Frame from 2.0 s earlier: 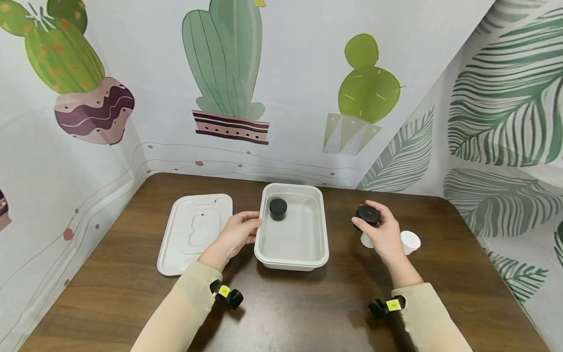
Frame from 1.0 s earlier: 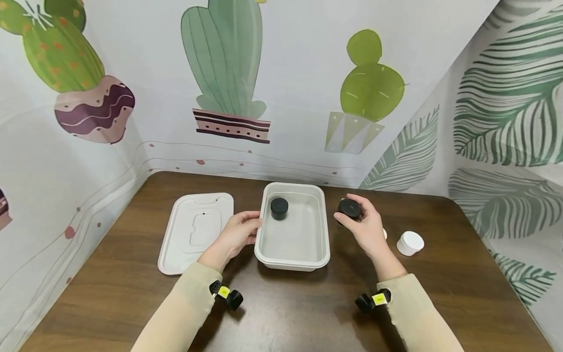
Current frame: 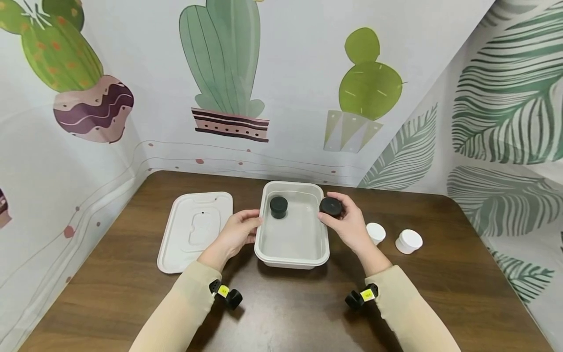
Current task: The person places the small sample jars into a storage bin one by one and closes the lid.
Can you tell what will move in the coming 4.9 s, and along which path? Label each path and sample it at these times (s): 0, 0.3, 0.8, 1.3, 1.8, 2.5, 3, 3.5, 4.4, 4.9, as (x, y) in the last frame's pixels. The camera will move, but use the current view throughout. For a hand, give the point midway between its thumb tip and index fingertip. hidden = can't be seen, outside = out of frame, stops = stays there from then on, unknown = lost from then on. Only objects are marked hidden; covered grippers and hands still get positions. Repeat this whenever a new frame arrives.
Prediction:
small black jar: (331, 207) (323, 207) (312, 206) (305, 204) (298, 203) (289, 207) (287, 208) (282, 210) (279, 217) (278, 222)
right hand: (325, 205) (317, 204) (307, 204) (299, 201) (292, 201) (282, 205) (281, 206) (276, 210) (276, 217) (276, 221)

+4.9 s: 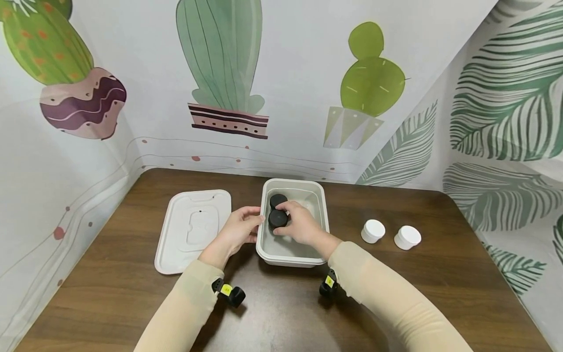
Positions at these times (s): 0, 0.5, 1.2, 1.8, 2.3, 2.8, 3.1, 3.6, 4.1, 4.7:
right hand: (276, 220) (276, 223) (276, 223) (277, 219) (281, 215) (289, 212) (294, 210) (301, 210) (311, 210) (326, 210)

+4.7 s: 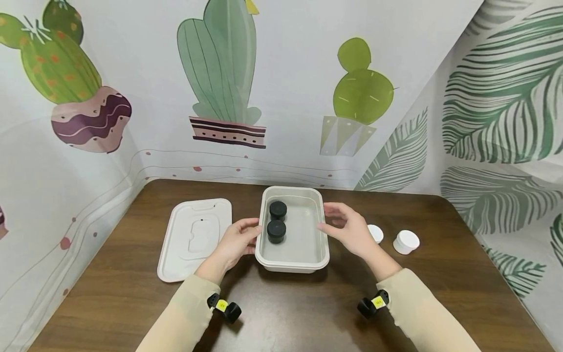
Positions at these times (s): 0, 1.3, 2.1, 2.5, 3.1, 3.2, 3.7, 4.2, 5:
small white jar: (374, 234) (374, 234) (374, 234) (371, 235) (371, 235) (371, 235) (371, 235) (367, 232) (360, 226)
right hand: (322, 215) (369, 217) (374, 221) (372, 227) (370, 229) (370, 229) (370, 230) (366, 228) (359, 222)

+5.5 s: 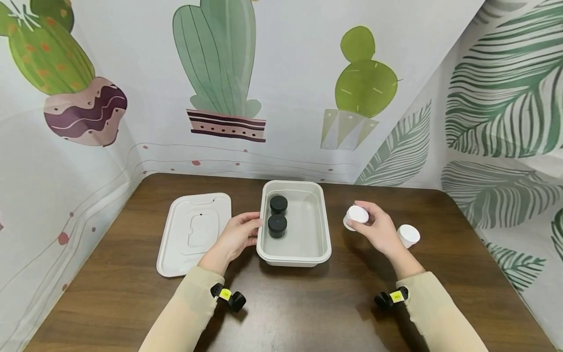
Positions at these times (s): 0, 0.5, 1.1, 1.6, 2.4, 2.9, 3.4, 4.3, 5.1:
small white jar: (356, 217) (354, 216) (352, 216) (349, 212) (341, 204) (335, 201) (331, 199) (323, 198) (318, 197)
right hand: (354, 213) (351, 212) (350, 211) (348, 208) (338, 200) (332, 196) (327, 195) (318, 195) (314, 194)

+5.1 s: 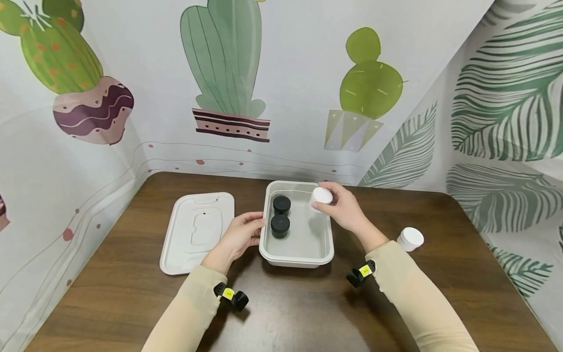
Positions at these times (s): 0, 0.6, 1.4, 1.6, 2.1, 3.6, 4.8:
small white jar: (321, 198) (312, 196) (308, 196) (305, 198) (304, 199) (299, 205) (301, 208)
right hand: (317, 195) (309, 194) (303, 195) (301, 197) (300, 197) (297, 203) (300, 208)

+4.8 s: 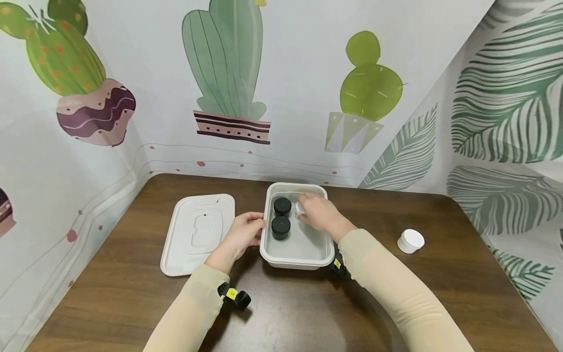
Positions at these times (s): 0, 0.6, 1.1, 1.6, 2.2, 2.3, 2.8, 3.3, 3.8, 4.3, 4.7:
right hand: (300, 209) (301, 205) (307, 204) (314, 204) (326, 205) (328, 205) (345, 210) (358, 213) (368, 213) (381, 214) (391, 215)

